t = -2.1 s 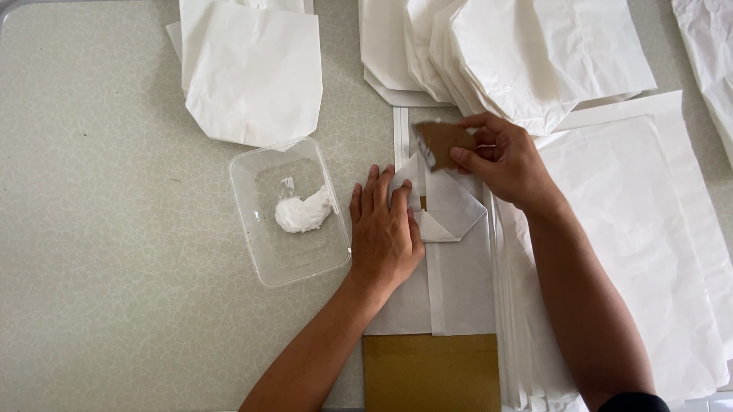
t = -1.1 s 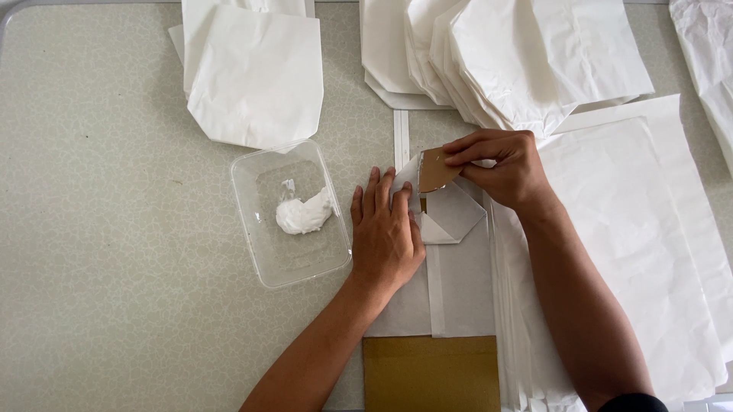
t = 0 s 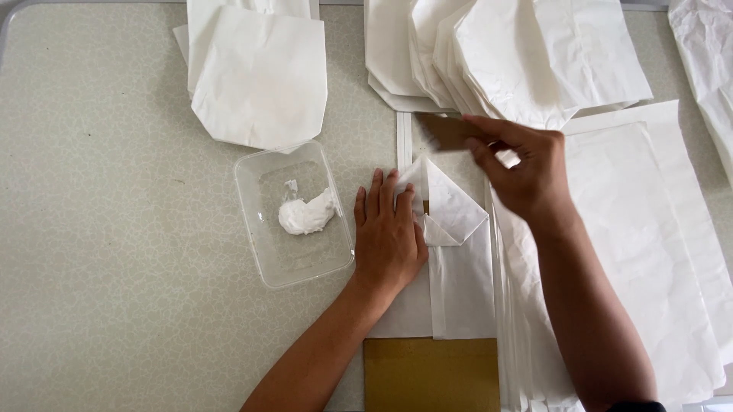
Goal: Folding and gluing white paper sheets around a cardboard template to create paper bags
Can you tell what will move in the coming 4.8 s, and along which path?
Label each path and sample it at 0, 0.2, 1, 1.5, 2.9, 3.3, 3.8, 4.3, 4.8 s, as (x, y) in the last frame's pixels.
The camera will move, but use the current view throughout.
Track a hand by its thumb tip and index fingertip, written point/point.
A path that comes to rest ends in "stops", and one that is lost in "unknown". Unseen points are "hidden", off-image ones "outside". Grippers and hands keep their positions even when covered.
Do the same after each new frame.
small brown cardboard glue spreader: (447, 132) (322, 236) (314, 269) stops
white paper bag with folded bottom: (435, 259) (438, 304) (434, 257) (432, 263) (431, 268) stops
left hand: (411, 220)/(411, 190) (411, 217)/(415, 188) (412, 222)/(409, 182) (413, 218)/(405, 176) (414, 221)/(419, 203) (414, 221)/(419, 195) (414, 219)/(417, 217) (416, 232)/(421, 222) (418, 229)/(421, 225)
right hand: (472, 142)/(466, 118) (357, 235)/(351, 237) (440, 190)/(437, 163) (451, 197)/(447, 186) (452, 213)/(444, 211) (453, 197)/(445, 194) (447, 213)/(443, 216) stops

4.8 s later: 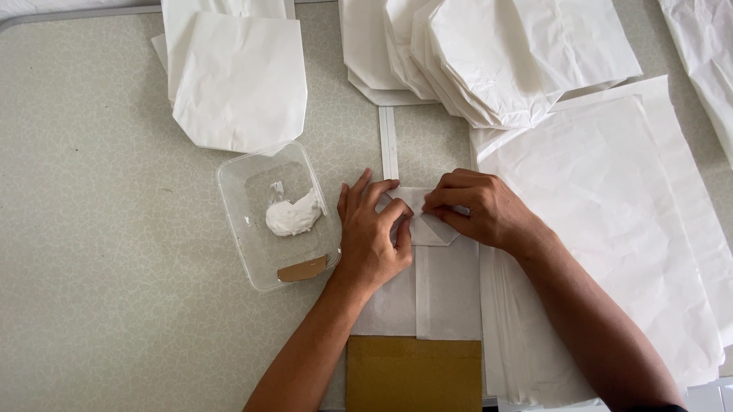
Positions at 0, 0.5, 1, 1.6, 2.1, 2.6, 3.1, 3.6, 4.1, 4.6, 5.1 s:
right hand: (431, 206)/(427, 210) (429, 222)/(428, 218) (426, 231)/(421, 215) (437, 231)/(435, 204) (442, 219)/(437, 193) (427, 234)/(424, 221) (423, 219)/(423, 190) (424, 237)/(413, 187) (422, 232)/(407, 177) (429, 229)/(428, 206) (425, 214)/(428, 193)

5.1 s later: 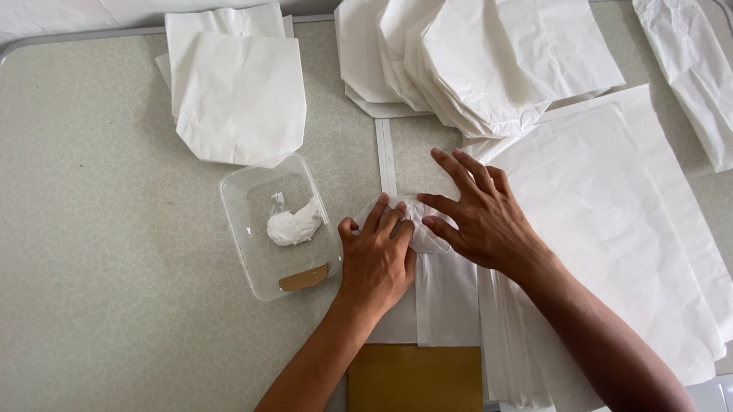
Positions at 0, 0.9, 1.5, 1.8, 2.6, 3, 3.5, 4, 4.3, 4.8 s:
left hand: (406, 242)/(412, 229) (406, 242)/(411, 229) (405, 242)/(409, 228) (404, 243)/(408, 229) (402, 243)/(405, 219) (404, 243)/(409, 226) (407, 244)/(410, 228) (404, 247)/(406, 230) (402, 240)/(403, 218) (413, 241)/(395, 204)
right hand: (421, 220)/(424, 200) (426, 235)/(427, 207) (428, 241)/(415, 183) (406, 234)/(398, 199) (422, 255)/(416, 230) (429, 249)/(428, 222) (423, 239)/(423, 217) (420, 226)/(414, 211) (415, 212)/(416, 191) (418, 220)/(422, 199)

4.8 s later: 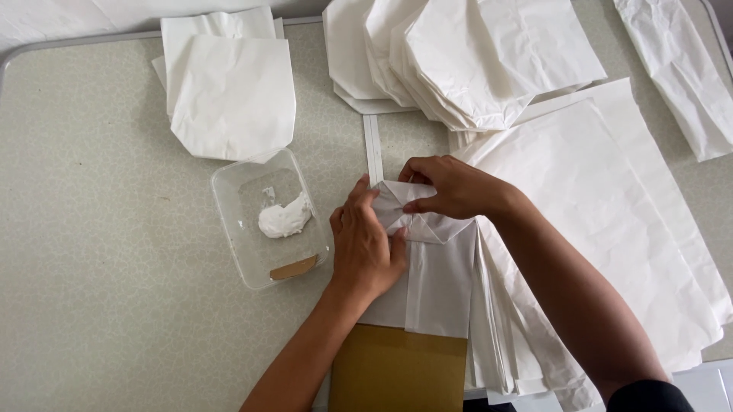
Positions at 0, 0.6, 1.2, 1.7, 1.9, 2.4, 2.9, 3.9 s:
white paper bag with folded bottom: (410, 259) (413, 250) (414, 251) (419, 257) (420, 257) (413, 259) (417, 255) (371, 170)
golden-brown cardboard template: (399, 370) (406, 363) (406, 363) (408, 365) (408, 364) (405, 363) (410, 362) (423, 302)
left hand: (401, 232)/(382, 195) (399, 209)/(370, 176) (399, 199)/(373, 183) (407, 187)/(389, 194) (408, 186)/(393, 191) (406, 188)/(406, 195) (408, 183)/(408, 189) (327, 79)/(333, 99)
right hand: (405, 211)/(409, 191) (421, 252)/(408, 165) (429, 209)/(413, 186) (428, 192)/(424, 169) (429, 183)/(428, 189) (421, 189)/(418, 185) (422, 188)/(425, 185) (426, 256)/(434, 237)

